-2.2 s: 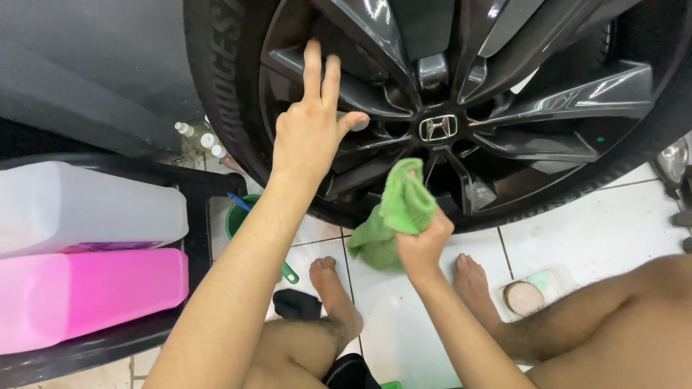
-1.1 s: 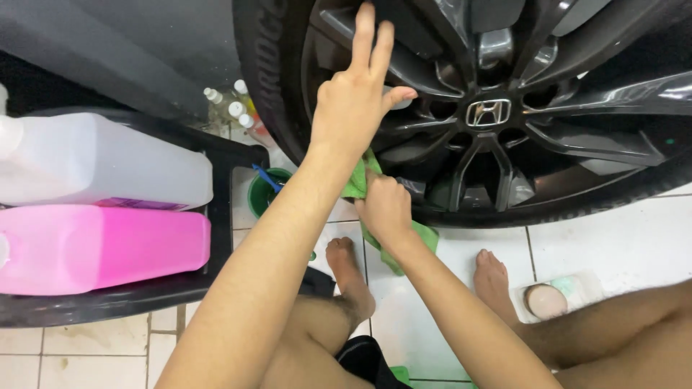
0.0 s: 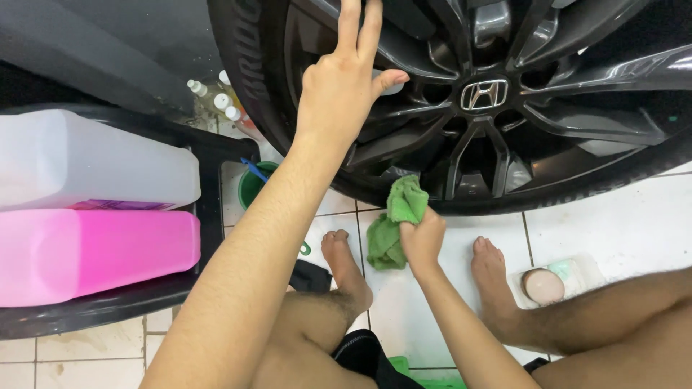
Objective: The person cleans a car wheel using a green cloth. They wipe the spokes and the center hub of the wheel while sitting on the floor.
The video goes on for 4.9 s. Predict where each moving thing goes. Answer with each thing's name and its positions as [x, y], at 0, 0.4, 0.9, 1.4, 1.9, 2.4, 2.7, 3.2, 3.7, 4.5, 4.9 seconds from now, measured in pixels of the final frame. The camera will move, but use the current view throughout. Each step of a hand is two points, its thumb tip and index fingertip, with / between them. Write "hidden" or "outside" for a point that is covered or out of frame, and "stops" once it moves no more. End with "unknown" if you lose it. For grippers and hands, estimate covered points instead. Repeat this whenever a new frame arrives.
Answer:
green microfiber cloth: [396, 221] [396, 218] [389, 209] [401, 225] [404, 226] [411, 226] [396, 223] [389, 211] [351, 193] [359, 181] [358, 185]
left hand: [409, 77]/outside [411, 75]/outside [408, 74]/outside [408, 76]/outside [410, 76]/outside [390, 73]/outside [323, 79]/[322, 63] [309, 87]/outside [309, 84]/outside stops
right hand: [411, 225]/[414, 227] [414, 223]/[414, 219] [401, 203]/[404, 208] [420, 232]/[422, 233] [419, 221]/[430, 192] [433, 224]/[438, 200] [408, 219]/[409, 227] [401, 207]/[398, 200] [364, 202]/[360, 177] [368, 169]/[366, 174] [364, 178]/[364, 178]

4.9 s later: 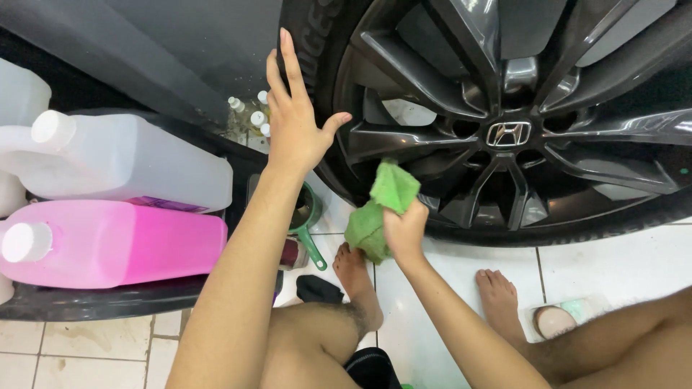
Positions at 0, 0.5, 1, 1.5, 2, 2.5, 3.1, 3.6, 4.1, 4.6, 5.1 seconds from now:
green microfiber cloth: [382, 209] [369, 205] [448, 199] [421, 200] [411, 205] [409, 218] [442, 195] [433, 190] [404, 181] [355, 174] [367, 193]
right hand: [388, 203]/[387, 203] [376, 197]/[378, 202] [448, 188]/[456, 185] [436, 201]/[434, 201] [419, 212]/[423, 214] [418, 213]/[419, 218] [456, 185]/[463, 202] [446, 184]/[450, 192] [406, 173]/[417, 180] [369, 186]/[366, 176] [379, 195]/[382, 191]

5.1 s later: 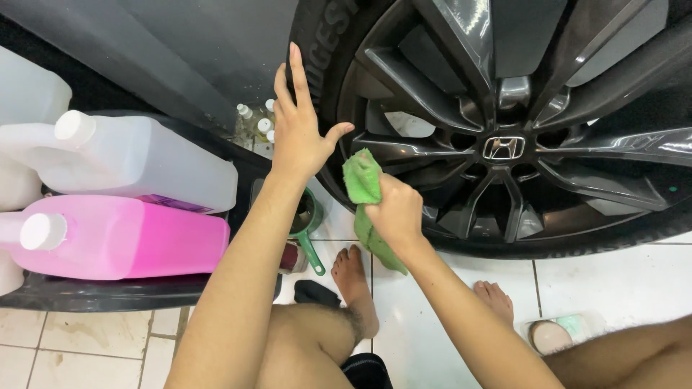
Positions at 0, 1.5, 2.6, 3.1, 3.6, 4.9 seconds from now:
green microfiber cloth: [365, 200] [457, 187] [379, 156] [391, 182] [440, 196] [444, 154]
right hand: [378, 202]/[381, 199] [454, 165]/[454, 178] [376, 122]/[379, 126] [394, 146]/[393, 119] [472, 173]/[475, 176] [448, 118]/[454, 114]

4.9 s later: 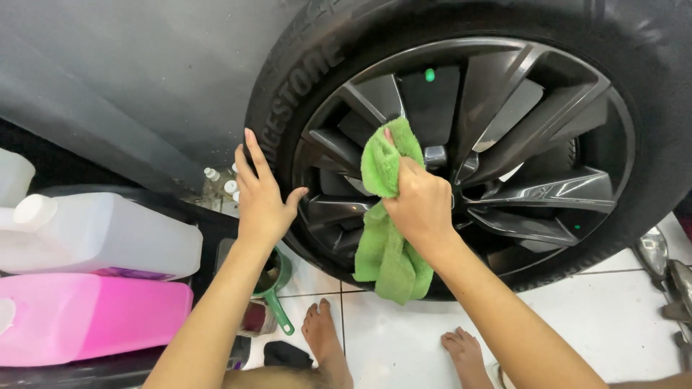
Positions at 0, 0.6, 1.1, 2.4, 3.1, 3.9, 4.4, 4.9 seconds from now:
green microfiber cloth: [387, 211] [401, 206] [428, 223] [473, 203] [483, 196] [479, 194] [500, 181] [501, 190]
left hand: [302, 190]/[243, 132] [302, 190]/[246, 133] [303, 193]/[246, 136] [308, 191]/[279, 130] [303, 195]/[280, 136] stops
right hand: [387, 180]/[392, 177] [393, 179]/[409, 177] [440, 200]/[440, 168] [470, 162]/[465, 127] [488, 136]/[488, 94] [464, 119]/[472, 94] [512, 105]/[523, 80] [508, 117]/[533, 105]

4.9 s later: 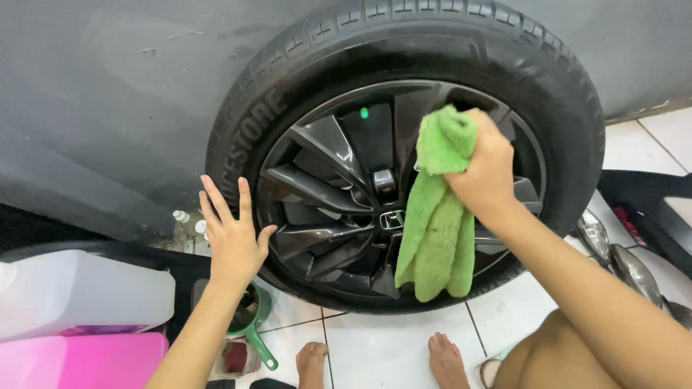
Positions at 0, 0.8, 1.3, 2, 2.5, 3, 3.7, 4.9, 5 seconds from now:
green microfiber cloth: [438, 203] [431, 214] [454, 228] [455, 235] [462, 233] [476, 207] [505, 225] [503, 216] [503, 224]
right hand: [433, 140]/[451, 129] [434, 162]/[441, 155] [450, 178]/[456, 157] [447, 185]/[448, 167] [459, 178]/[459, 161] [482, 131]/[468, 105] [513, 175]/[516, 145] [515, 171]/[514, 136] [523, 184]/[517, 152]

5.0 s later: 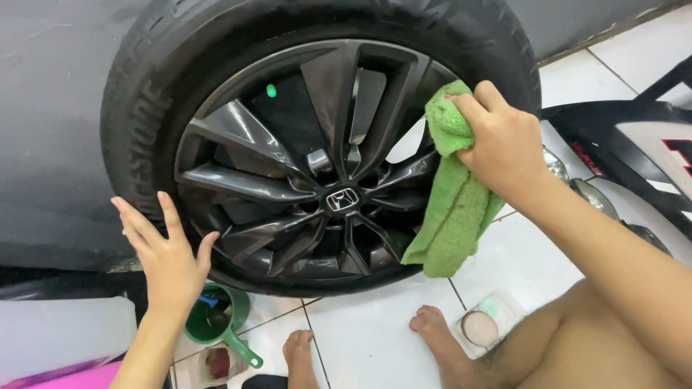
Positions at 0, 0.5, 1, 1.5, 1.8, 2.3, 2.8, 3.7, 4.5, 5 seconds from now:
green microfiber cloth: [452, 182] [464, 185] [466, 197] [429, 222] [459, 207] [463, 210] [469, 218] [468, 216] [414, 230] [413, 218]
left hand: [213, 230]/[161, 192] [212, 232]/[162, 193] [214, 227]/[161, 191] [212, 230]/[163, 191] [213, 230]/[163, 192] [225, 227]/[184, 182] [235, 209]/[215, 178] [215, 227]/[112, 193] stops
right hand: [466, 136]/[453, 102] [462, 141]/[450, 110] [469, 168]/[473, 153] [433, 193]/[426, 179] [461, 173]/[466, 149] [479, 180]/[488, 155] [477, 182]/[489, 162] [482, 186]/[491, 160] [404, 212]/[377, 182] [412, 178]/[411, 168]

